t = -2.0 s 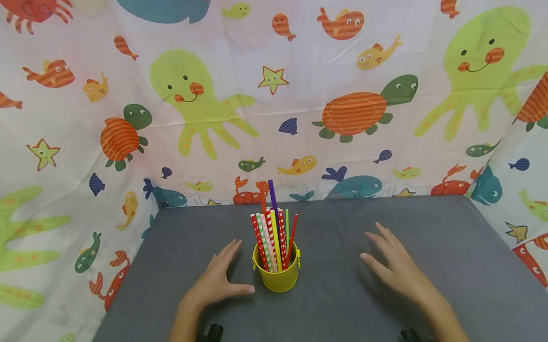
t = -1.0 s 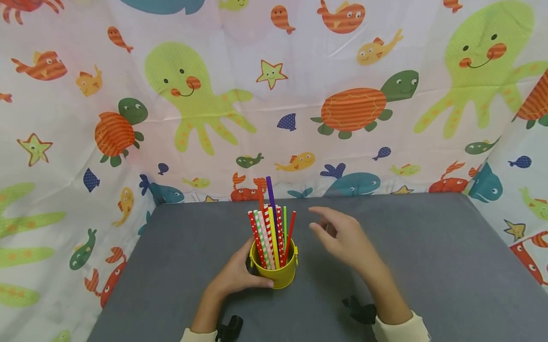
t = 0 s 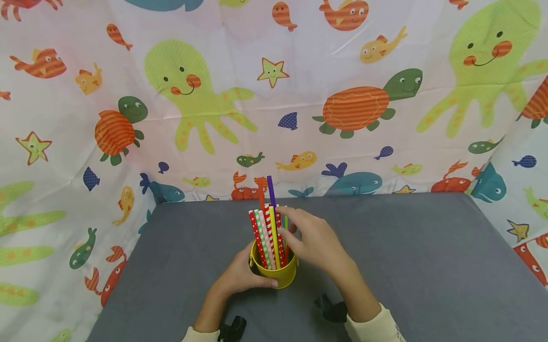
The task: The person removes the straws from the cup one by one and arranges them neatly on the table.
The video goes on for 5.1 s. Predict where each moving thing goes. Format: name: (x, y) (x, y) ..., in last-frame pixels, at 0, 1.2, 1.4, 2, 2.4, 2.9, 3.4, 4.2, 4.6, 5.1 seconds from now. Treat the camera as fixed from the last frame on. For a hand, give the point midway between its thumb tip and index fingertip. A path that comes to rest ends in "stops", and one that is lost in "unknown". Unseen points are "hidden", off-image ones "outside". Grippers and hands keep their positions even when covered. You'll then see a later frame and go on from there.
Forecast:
red straw with white hearts: (281, 241) (265, 249) (264, 250) (288, 225) (309, 200) (320, 197) (318, 202) (312, 214) (312, 222) (311, 215)
right hand: (280, 221) (271, 256) (273, 260) (284, 224) (309, 206) (319, 204) (316, 213) (312, 222) (312, 228) (311, 222)

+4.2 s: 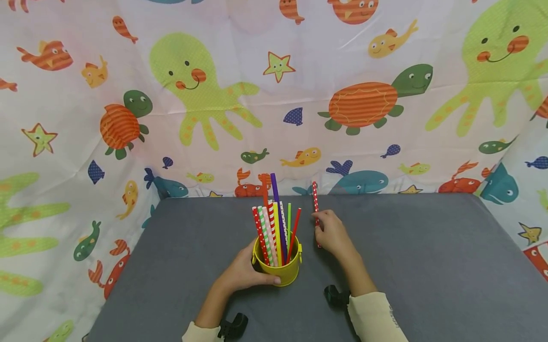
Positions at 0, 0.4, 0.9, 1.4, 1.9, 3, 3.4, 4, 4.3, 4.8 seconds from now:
red straw with white hearts: (316, 211) (316, 218) (316, 224) stops
yellow straw: (278, 234) (278, 234) (278, 234) (278, 234) (278, 234) (271, 247) (265, 243) (285, 211) (298, 201) (310, 195)
right hand: (316, 220) (315, 227) (315, 220) (298, 206) (278, 212) (275, 260) (273, 255) (284, 205) (298, 195) (310, 197)

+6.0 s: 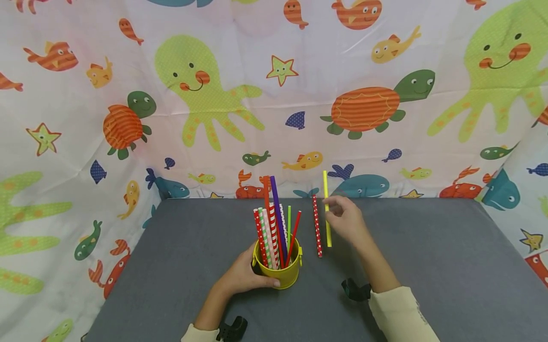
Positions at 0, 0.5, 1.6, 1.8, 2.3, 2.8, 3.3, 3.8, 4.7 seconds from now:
yellow straw: (327, 209) (329, 219) (330, 227) stops
red and white striped straw: (275, 236) (275, 236) (275, 236) (275, 236) (275, 236) (275, 236) (275, 236) (274, 247) (262, 242)
right hand: (327, 207) (328, 216) (328, 225) (328, 224) (319, 210) (296, 208) (274, 213) (272, 221) (270, 255)

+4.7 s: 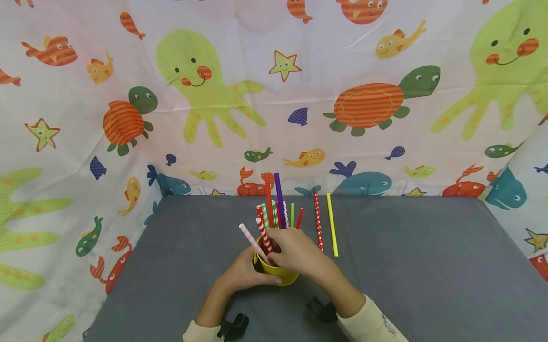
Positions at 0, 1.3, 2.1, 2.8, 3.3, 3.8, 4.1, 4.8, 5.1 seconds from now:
red and white striped straw: (265, 237) (304, 203) (337, 200) (345, 219) (343, 216) (344, 216) (345, 220) (348, 220) (350, 225)
right hand: (272, 252) (304, 200) (336, 211) (345, 224) (344, 226) (344, 224) (344, 222) (346, 219) (339, 215)

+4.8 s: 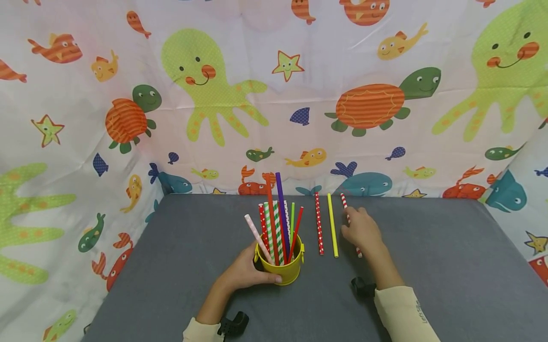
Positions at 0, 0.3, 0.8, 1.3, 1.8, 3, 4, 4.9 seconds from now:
light green and white striped straw: (270, 234) (270, 234) (270, 234) (270, 234) (269, 234) (266, 238) (275, 229) (297, 201)
right hand: (346, 219) (340, 215) (321, 204) (276, 208) (266, 217) (268, 246) (275, 236) (295, 217)

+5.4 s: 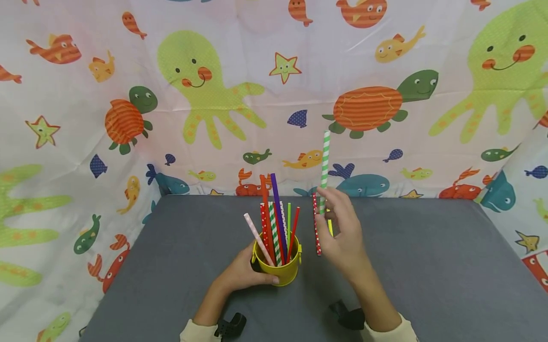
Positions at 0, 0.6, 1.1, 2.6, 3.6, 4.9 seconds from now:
light green and white striped straw: (325, 181) (353, 176) (364, 186) (360, 220) stops
right hand: (318, 203) (351, 198) (366, 204) (361, 235) (353, 225) (266, 220)

